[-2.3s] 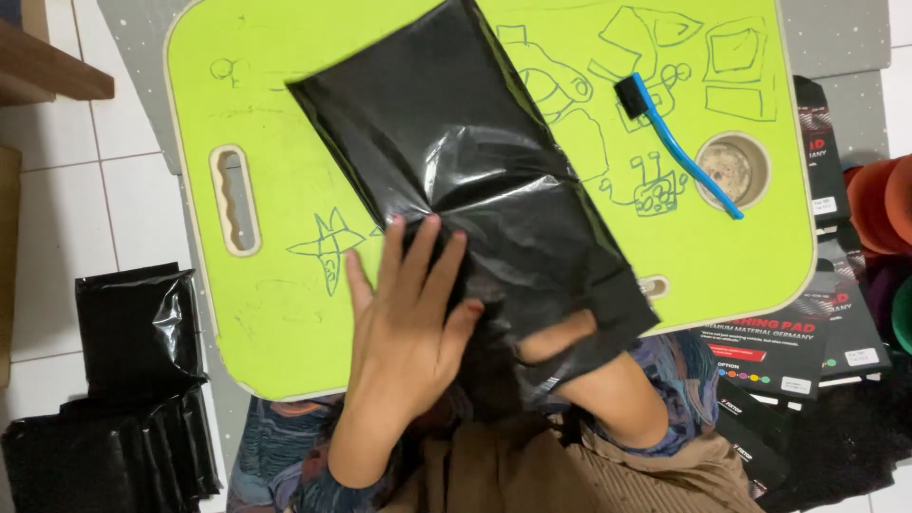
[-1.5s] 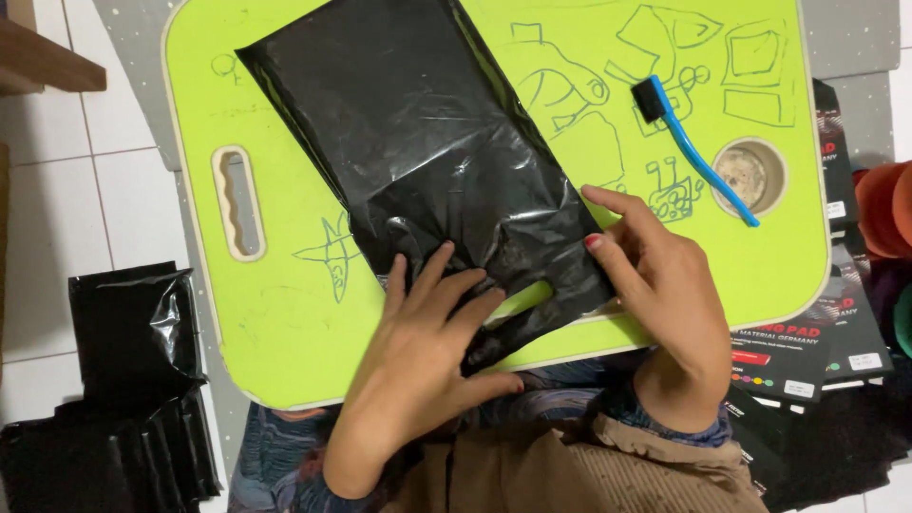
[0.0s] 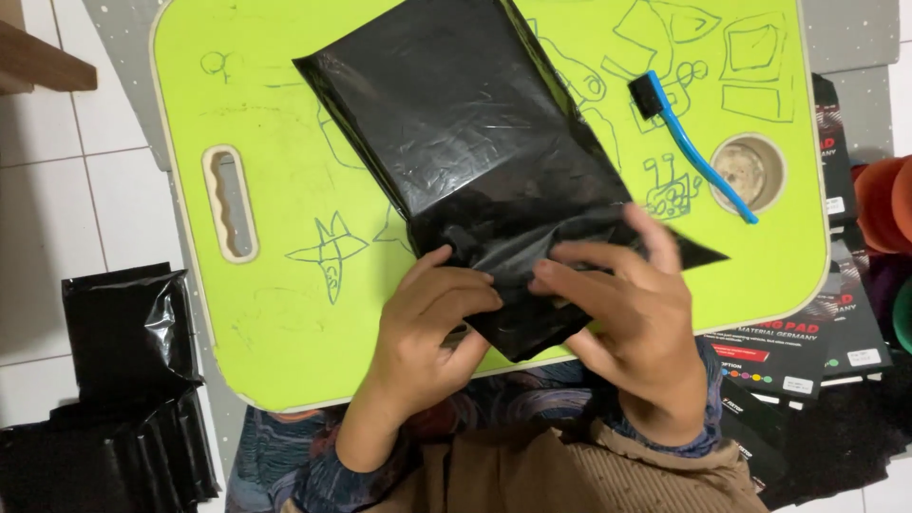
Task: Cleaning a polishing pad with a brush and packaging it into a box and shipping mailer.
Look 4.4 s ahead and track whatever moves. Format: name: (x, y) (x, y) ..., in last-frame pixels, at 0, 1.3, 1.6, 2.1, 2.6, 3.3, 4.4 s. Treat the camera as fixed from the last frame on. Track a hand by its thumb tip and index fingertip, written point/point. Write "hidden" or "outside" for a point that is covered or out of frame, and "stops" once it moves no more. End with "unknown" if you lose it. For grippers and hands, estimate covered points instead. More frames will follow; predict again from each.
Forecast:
black plastic mailer bag: (484, 171) (482, 169) (482, 169) (482, 170) (474, 167) (469, 170) (466, 170)
left hand: (478, 309)/(496, 306) (478, 296)/(481, 307) (484, 303)/(487, 306) (482, 304)/(492, 304) (475, 302)/(485, 305) (496, 302)/(490, 306) (496, 302)/(491, 295)
right hand: (570, 338)/(543, 272) (549, 334)/(520, 267) (543, 336)/(512, 271) (547, 327)/(506, 276) (530, 316)/(513, 270) (534, 320)/(511, 274) (526, 328)/(504, 276)

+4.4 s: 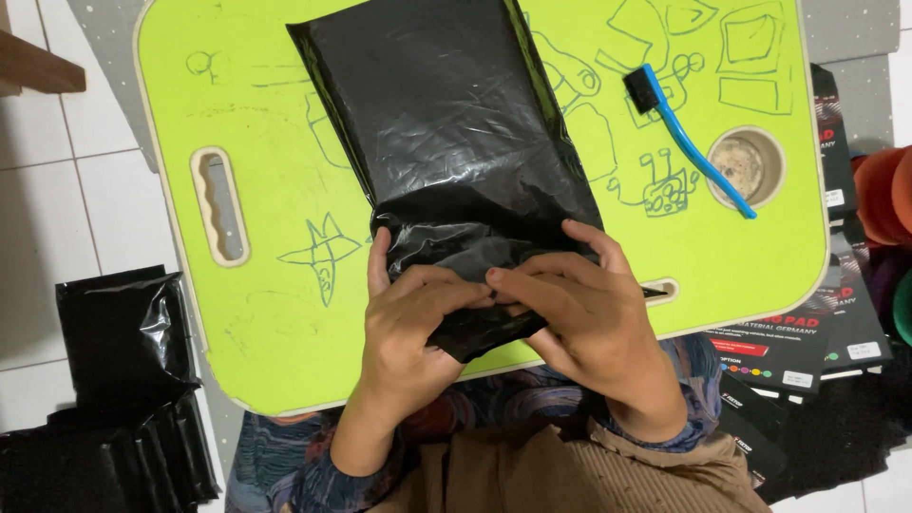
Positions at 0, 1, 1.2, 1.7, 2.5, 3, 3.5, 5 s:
left hand: (492, 302)/(486, 295) (488, 304)/(471, 280) (485, 304)/(469, 278) (483, 302)/(457, 276) (464, 293)/(449, 274) (457, 293)/(443, 274) (442, 291)/(430, 277) (425, 286)/(405, 283)
right hand: (522, 328)/(499, 276) (551, 299)/(525, 255) (552, 297)/(523, 260) (574, 294)/(533, 249) (593, 280)/(565, 226) (607, 264)/(590, 221) (612, 258)/(617, 213) (618, 238)/(680, 193)

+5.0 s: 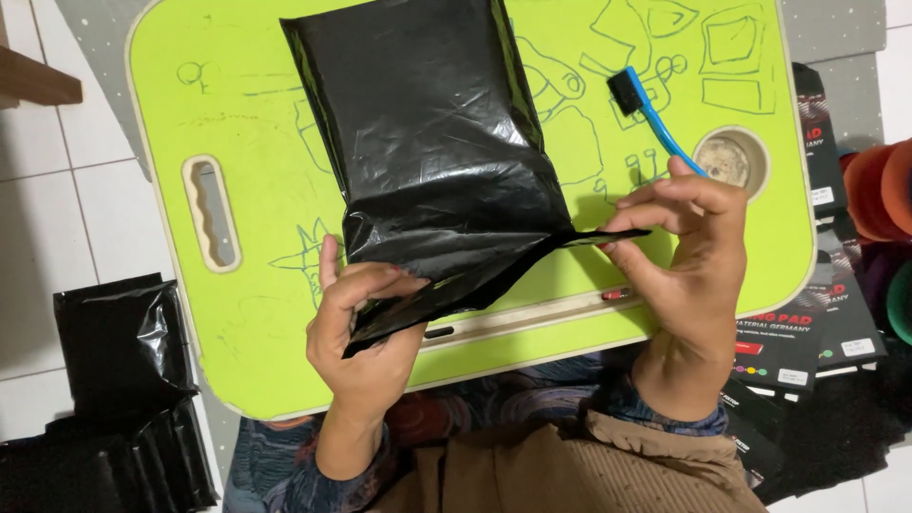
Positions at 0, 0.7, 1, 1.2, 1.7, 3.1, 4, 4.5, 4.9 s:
black plastic mailer bag: (442, 168) (452, 162) (460, 168) (462, 168) (465, 168) (468, 169) (469, 169) (459, 169) (451, 181)
left hand: (416, 289)/(395, 286) (444, 304)/(447, 306) (460, 302)/(464, 309) (472, 307)/(469, 311) (483, 302)/(479, 306) (475, 299)/(475, 311) (473, 305)/(475, 319) (466, 319)/(468, 317) (485, 328)/(474, 320)
right hand: (606, 238)/(665, 193) (558, 274)/(542, 261) (544, 286)/(513, 282) (520, 308)/(498, 292) (504, 325)/(494, 307) (511, 311)/(497, 296) (507, 314)/(494, 303) (510, 310)/(490, 295) (563, 316)/(528, 286)

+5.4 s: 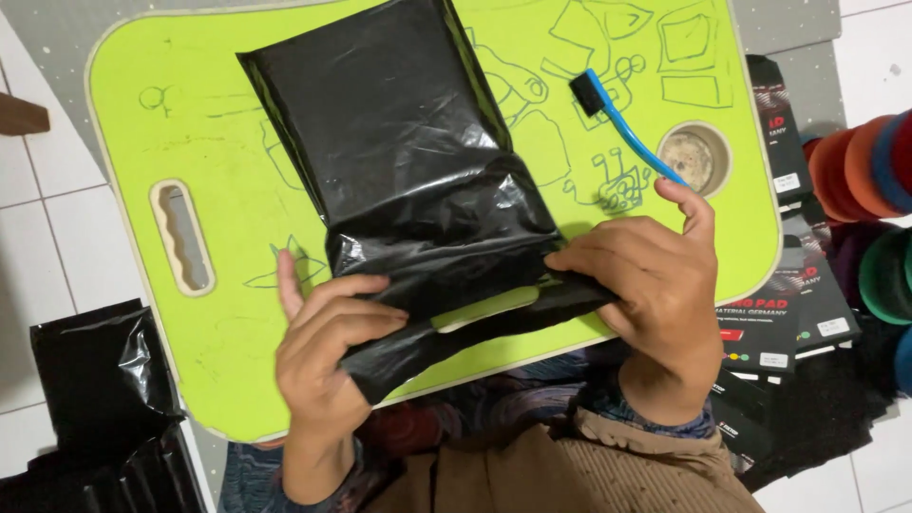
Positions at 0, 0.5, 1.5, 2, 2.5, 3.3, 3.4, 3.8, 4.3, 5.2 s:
black plastic mailer bag: (413, 192) (393, 234) (416, 269) (446, 232) (437, 249) (477, 301) (476, 294) (515, 245) (204, 327) (72, 362)
left hand: (404, 339)/(400, 334) (384, 390)/(369, 310) (325, 341)/(357, 325) (357, 328)/(364, 315) (331, 327)/(255, 284) (375, 366)/(359, 342) (370, 347)/(352, 317) (391, 328)/(368, 294) (195, 449)/(188, 404) (138, 394)/(150, 378)
right hand: (581, 289)/(554, 261) (571, 243)/(553, 238) (542, 293)/(506, 291) (569, 251)/(564, 273) (583, 380)/(613, 236) (587, 307)/(591, 271) (566, 291)/(563, 256) (548, 259)/(564, 251) (324, 300)/(306, 231) (114, 295)/(91, 292)

